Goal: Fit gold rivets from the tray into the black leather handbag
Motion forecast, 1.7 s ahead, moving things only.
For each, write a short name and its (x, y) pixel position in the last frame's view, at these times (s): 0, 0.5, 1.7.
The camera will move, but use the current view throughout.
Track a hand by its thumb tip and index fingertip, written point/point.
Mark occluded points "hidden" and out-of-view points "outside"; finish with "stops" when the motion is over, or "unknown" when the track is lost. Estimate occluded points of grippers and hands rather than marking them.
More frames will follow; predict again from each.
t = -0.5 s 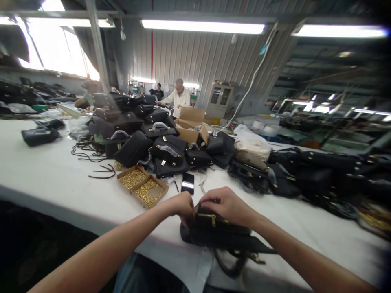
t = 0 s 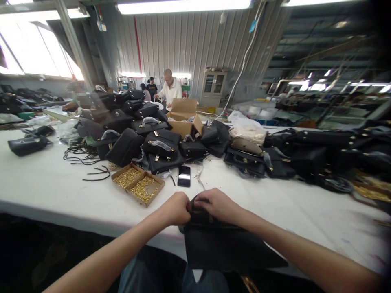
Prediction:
black leather handbag: (221, 234) (213, 255) (216, 262)
left hand: (186, 219)/(190, 219) (181, 219)/(187, 210) (180, 236)/(187, 220)
right hand: (198, 205)/(194, 208) (192, 214)/(189, 218) (190, 232)/(188, 225)

